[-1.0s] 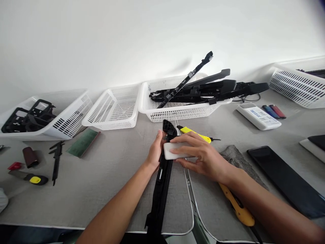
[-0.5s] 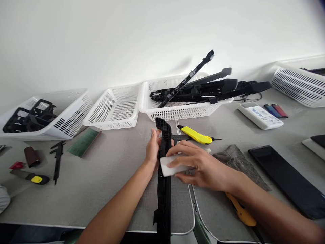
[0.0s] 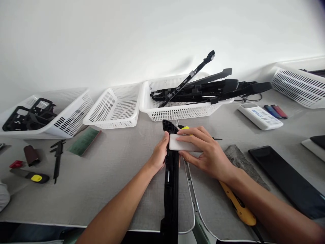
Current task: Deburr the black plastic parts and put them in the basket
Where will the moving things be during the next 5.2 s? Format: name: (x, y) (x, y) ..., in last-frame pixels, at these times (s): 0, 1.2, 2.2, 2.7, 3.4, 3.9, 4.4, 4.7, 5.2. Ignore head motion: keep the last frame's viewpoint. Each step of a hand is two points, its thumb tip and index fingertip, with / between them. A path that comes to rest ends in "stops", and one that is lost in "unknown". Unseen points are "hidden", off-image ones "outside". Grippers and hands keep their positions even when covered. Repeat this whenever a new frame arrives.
long black plastic part: (171, 180) (178, 176) (174, 170) (175, 168) (178, 169) (179, 169) (182, 170) (179, 168) (176, 166)
white and gray sanding block: (183, 142) (210, 120) (192, 134) (191, 145) (193, 139) (202, 133) (186, 144) (195, 134) (191, 138)
left hand: (168, 130)/(183, 139) (195, 151)/(196, 155) (183, 147)/(186, 141) (181, 156)/(183, 140) (184, 157)/(184, 142) (186, 158)/(186, 143) (188, 155)/(184, 145) (186, 152)/(185, 138) (185, 152)/(185, 141)
right hand: (181, 149)/(176, 143) (200, 126)/(199, 119) (189, 141)/(185, 134) (188, 149)/(183, 143) (189, 147)/(184, 142) (202, 125)/(195, 128) (183, 151)/(176, 136) (192, 142)/(183, 127) (191, 141)/(185, 126)

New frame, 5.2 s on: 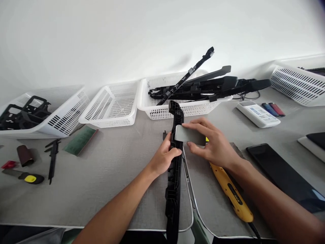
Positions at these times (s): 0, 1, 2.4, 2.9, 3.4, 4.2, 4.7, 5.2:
long black plastic part: (175, 164) (175, 169) (177, 176) (174, 168) (174, 167) (173, 164) (177, 163) (179, 155)
white and gray sanding block: (190, 136) (194, 128) (198, 121) (206, 118) (189, 128) (191, 131) (188, 138) (198, 129)
left hand: (184, 150)/(184, 139) (188, 151)/(186, 144) (195, 162)/(189, 157) (189, 152)/(182, 150) (186, 148)/(184, 143) (180, 148)/(178, 140) (182, 150)/(183, 139) (182, 139)/(185, 134)
right hand: (190, 139)/(183, 124) (193, 132)/(191, 119) (198, 125)/(199, 113) (198, 124)/(201, 113) (190, 133)/(191, 120) (189, 138)/(186, 126) (188, 142)/(185, 129) (194, 133)/(201, 130)

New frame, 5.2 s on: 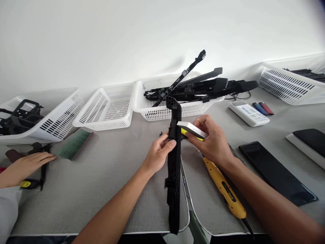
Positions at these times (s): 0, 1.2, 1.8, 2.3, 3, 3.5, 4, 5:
long black plastic part: (174, 156) (173, 144) (172, 144) (171, 143) (179, 123) stops
white and gray sanding block: (192, 129) (186, 130) (183, 134) (182, 141) (184, 131) (181, 136) (189, 126) (180, 136)
left hand: (177, 140)/(180, 135) (170, 134)/(181, 135) (170, 134)/(174, 149) (167, 132)/(172, 142) (169, 134)/(176, 148) (166, 132)/(176, 143) (168, 132)/(175, 141) (165, 131)/(175, 142)
right hand: (188, 134)/(194, 130) (182, 136)/(180, 129) (180, 139)/(178, 132) (178, 147)/(176, 136) (182, 137)/(178, 129) (182, 139)/(177, 131) (185, 134)/(183, 125) (180, 140)/(175, 127)

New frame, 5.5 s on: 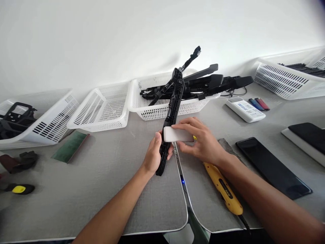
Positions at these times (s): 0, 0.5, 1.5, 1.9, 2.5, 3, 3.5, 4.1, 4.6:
long black plastic part: (171, 119) (168, 119) (174, 119) (175, 119) (168, 119) (164, 119) (170, 119) (169, 123) (175, 128)
white and gray sanding block: (178, 134) (184, 129) (182, 132) (178, 137) (177, 137) (175, 138) (176, 135) (191, 120) (190, 123)
left hand: (158, 130)/(171, 137) (155, 130)/(170, 136) (154, 135)/(175, 139) (159, 139)/(175, 142) (150, 133)/(170, 136) (155, 129)/(165, 135) (157, 131)/(171, 137) (167, 135)/(170, 139) (173, 143)/(176, 139)
right hand: (178, 141)/(170, 130) (180, 138)/(176, 125) (178, 140)/(173, 129) (175, 144)/(170, 132) (178, 145)/(168, 134) (178, 145)/(169, 132) (179, 142)/(171, 129) (188, 128)/(186, 115) (194, 119)/(186, 124)

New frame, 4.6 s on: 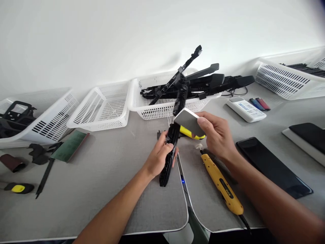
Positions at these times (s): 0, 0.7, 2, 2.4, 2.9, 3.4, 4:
long black plastic part: (175, 127) (178, 130) (175, 130) (182, 127) (177, 128) (175, 130) (166, 125)
white and gray sanding block: (190, 123) (188, 122) (180, 127) (188, 121) (185, 121) (179, 128) (172, 135)
left hand: (173, 143)/(176, 138) (174, 144)/(179, 140) (174, 145)/(178, 139) (176, 147)/(180, 139) (174, 144)/(178, 140) (163, 138)/(177, 137) (152, 133)/(170, 134)
right hand: (194, 119)/(187, 123) (180, 131)/(180, 123) (180, 133)/(173, 123) (187, 128)/(182, 114) (183, 130)/(180, 115) (178, 136)/(172, 120) (175, 143)/(164, 131)

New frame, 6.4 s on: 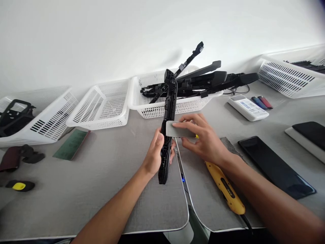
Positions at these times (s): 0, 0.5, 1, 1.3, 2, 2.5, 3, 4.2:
long black plastic part: (168, 123) (165, 123) (170, 124) (171, 124) (174, 125) (174, 123) (175, 123) (176, 114)
white and gray sanding block: (180, 129) (175, 142) (183, 131) (187, 126) (195, 116) (183, 121) (190, 121) (185, 125)
left hand: (161, 132)/(172, 134) (159, 131)/(169, 132) (167, 132)/(173, 135) (169, 133)/(174, 135) (176, 137)/(177, 139) (175, 138)/(177, 138) (168, 136)/(177, 137) (172, 133)/(179, 141)
right hand: (181, 139)/(169, 130) (180, 147)/(165, 139) (183, 139)/(170, 130) (187, 134)/(174, 126) (191, 124)/(187, 112) (186, 128)/(182, 115) (193, 126)/(183, 121) (180, 133)/(182, 120)

